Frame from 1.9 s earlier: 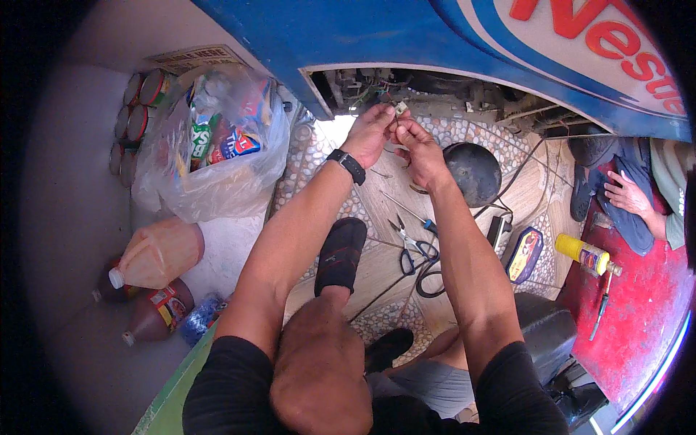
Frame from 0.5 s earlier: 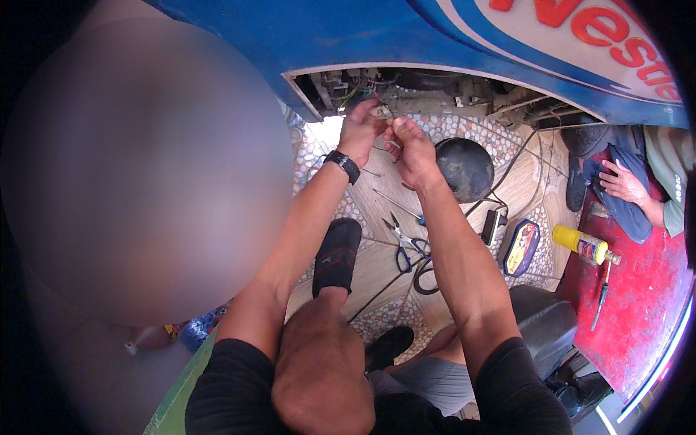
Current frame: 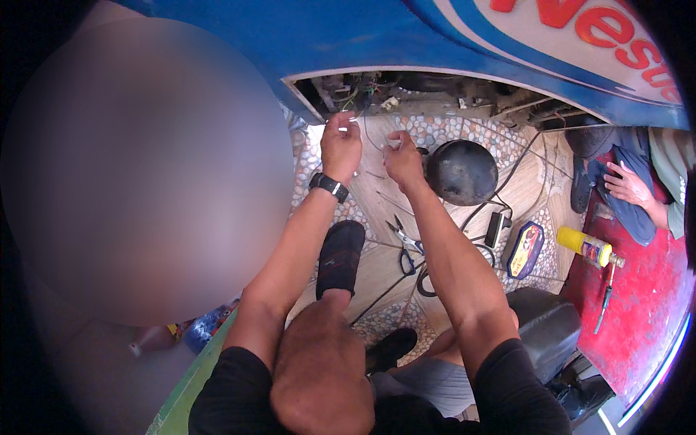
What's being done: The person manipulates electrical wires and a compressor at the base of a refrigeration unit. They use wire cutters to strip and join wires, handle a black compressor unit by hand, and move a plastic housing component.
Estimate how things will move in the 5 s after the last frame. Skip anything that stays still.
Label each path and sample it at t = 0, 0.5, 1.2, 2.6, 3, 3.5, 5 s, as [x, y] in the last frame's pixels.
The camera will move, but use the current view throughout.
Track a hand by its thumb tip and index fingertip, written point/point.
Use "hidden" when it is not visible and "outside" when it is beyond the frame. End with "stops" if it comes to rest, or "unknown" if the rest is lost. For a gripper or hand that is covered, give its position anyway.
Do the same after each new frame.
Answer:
electrical wires with white connector: [372, 102] [374, 104] [375, 104] [355, 78] [374, 82] [372, 91] [372, 91]
round black compressor: [462, 172] [462, 172] [462, 172] [462, 172] [462, 172] [462, 172] [317, 231]
left hand: [359, 123]/[357, 113] [365, 105]/[367, 100] [364, 100]/[376, 102] [363, 107]/[364, 84] [378, 115]/[387, 92] [424, 152]/[414, 139] [286, 253]/[278, 226]
right hand: [382, 146]/[390, 135] [370, 126]/[366, 131] [375, 128]/[378, 131] [402, 247]/[403, 234] [390, 254]/[391, 241] [447, 218]/[433, 212] [350, 248]/[366, 202]

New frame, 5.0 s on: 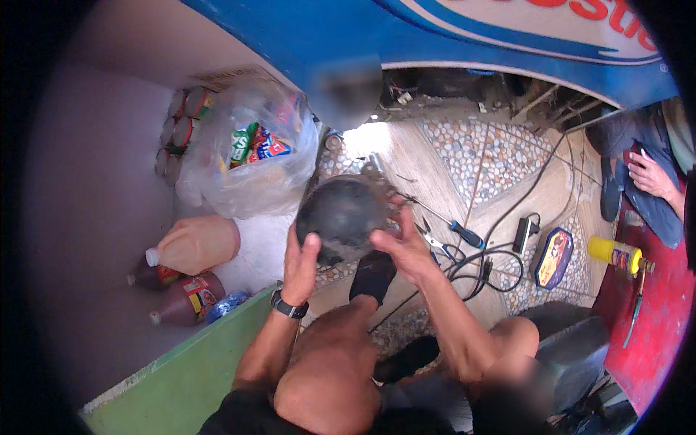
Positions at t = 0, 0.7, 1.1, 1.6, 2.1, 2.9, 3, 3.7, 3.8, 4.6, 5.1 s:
round black compressor: [343, 217] [319, 252] [319, 248] [334, 242] [341, 251] stops
black plastic tool case with lid: [571, 348] [571, 348] [571, 348] [571, 348] [571, 348] [571, 348] [571, 348] [554, 360] [550, 360] [579, 394] [579, 395]
left hand: [312, 235]/[309, 216] [294, 273]/[305, 263] [321, 258]/[292, 233] [344, 251]/[324, 215] [424, 176]/[423, 170] [494, 80]/[497, 82] [496, 81]/[498, 83] [517, 238]/[520, 238] [513, 295]/[525, 295] [578, 367]/[597, 390] [586, 371]/[606, 389]
right hand: [372, 236]/[392, 200] [329, 254]/[354, 226] [351, 239]/[356, 225] [415, 250]/[417, 233] [500, 253]/[505, 234] [492, 270]/[498, 254] [492, 271]/[498, 256] [488, 385]/[498, 380] [483, 380]/[492, 377] [517, 418]/[529, 417] [524, 372]/[525, 371]

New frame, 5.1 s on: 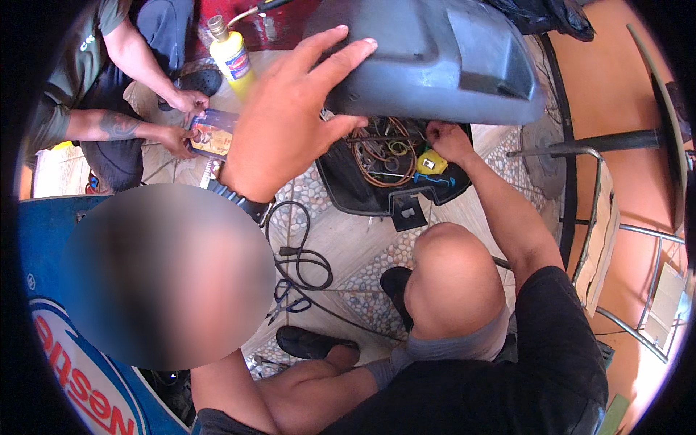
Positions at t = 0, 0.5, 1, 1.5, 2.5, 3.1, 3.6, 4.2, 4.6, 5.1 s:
black plastic tool case with lid: [430, 67] [420, 60] [426, 62] [422, 53] [391, 101] stops
teal-handled cutting pliers: hidden hidden hidden hidden [206, 226] [214, 314] [177, 289] [163, 292] stops
left hand: [349, 115]/[375, 42] [363, 122]/[371, 57] [378, 115]/[397, 82] [378, 106]/[395, 74] [247, 300]/[232, 272] [199, 314]/[209, 298] [166, 282]/[178, 284] [153, 285]/[156, 285] stops
right hand: [431, 131]/[430, 127] [423, 118]/[422, 106] [450, 109]/[448, 102] [453, 129]/[451, 115] [195, 216]/[194, 202] [234, 305]/[237, 297] [207, 308]/[187, 293] [184, 309]/[171, 290] [181, 311]/[166, 290] [179, 312]/[170, 296]

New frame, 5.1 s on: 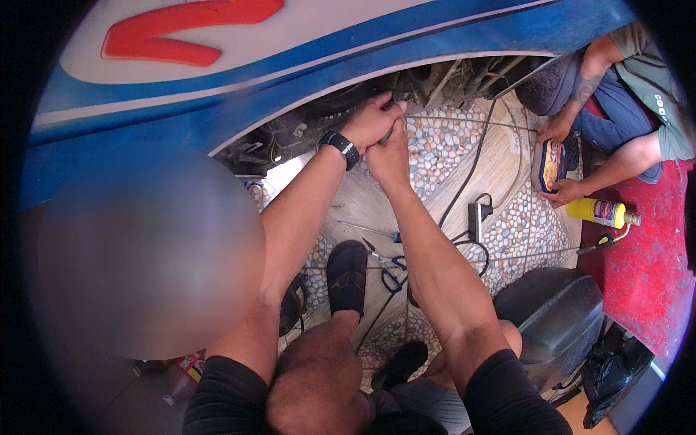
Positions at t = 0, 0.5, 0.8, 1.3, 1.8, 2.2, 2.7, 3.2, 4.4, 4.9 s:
teal-handled cutting pliers: [389, 114] [389, 109] [390, 109] [398, 115] [400, 115] [401, 113] [401, 125] [397, 191] [449, 236] [449, 236]
short copper tube with brass valve: hidden hidden hidden hidden [387, 119] [387, 120] [378, 126] [381, 157] [401, 242] [397, 244]
left hand: [408, 105]/[388, 96] [406, 105]/[387, 95] [406, 106]/[388, 95] [404, 107]/[396, 99] [385, 116]/[387, 116] [381, 118]/[386, 118] [370, 123]/[380, 123] [384, 141]/[397, 128] [393, 239]/[394, 233] [392, 257]/[392, 248]
right hand: [371, 134]/[387, 119] [362, 134]/[382, 118] [364, 134]/[384, 119] [371, 136]/[382, 122] [375, 139]/[387, 121] [382, 141]/[389, 125] [385, 144]/[387, 125] [395, 227]/[392, 203] [421, 244]/[419, 246] [399, 247]/[401, 251]

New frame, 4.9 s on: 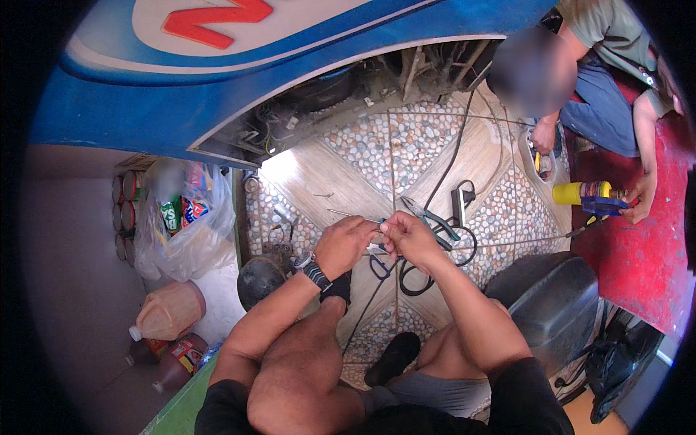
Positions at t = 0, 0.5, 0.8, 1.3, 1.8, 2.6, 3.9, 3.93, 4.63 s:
left hand: [375, 235]/[375, 227] [372, 230]/[373, 233] [372, 234]/[372, 237] [376, 236]/[379, 235] [380, 233]/[383, 236] [384, 230]/[389, 229] [387, 229]/[388, 220] [387, 229]/[387, 219] [387, 230]/[382, 229]
right hand: [382, 227]/[384, 232] [383, 228]/[391, 233] [382, 232]/[387, 230] [384, 234]/[391, 228] [387, 231]/[391, 230] [407, 232]/[401, 224] [401, 223]/[397, 220] stops

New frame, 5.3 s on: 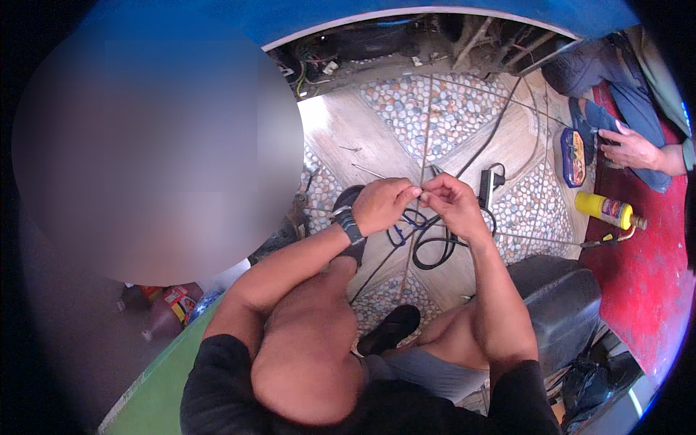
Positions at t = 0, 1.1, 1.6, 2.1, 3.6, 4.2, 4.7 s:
short copper tube with brass valve: [419, 194] [423, 189] [416, 187] [417, 189] [340, 209] [240, 235] [237, 242]
left hand: [417, 192]/[407, 194] [420, 194]/[420, 186] [416, 191]/[413, 189] [421, 191]/[420, 188] [350, 214]/[344, 212] [242, 230]/[237, 230] [238, 241]/[228, 238]
right hand: [426, 197]/[426, 190] [429, 194]/[428, 186] [428, 194]/[427, 185] [427, 196]/[426, 185] [357, 210]/[356, 208] [286, 223]/[281, 216] [235, 228]/[236, 226]

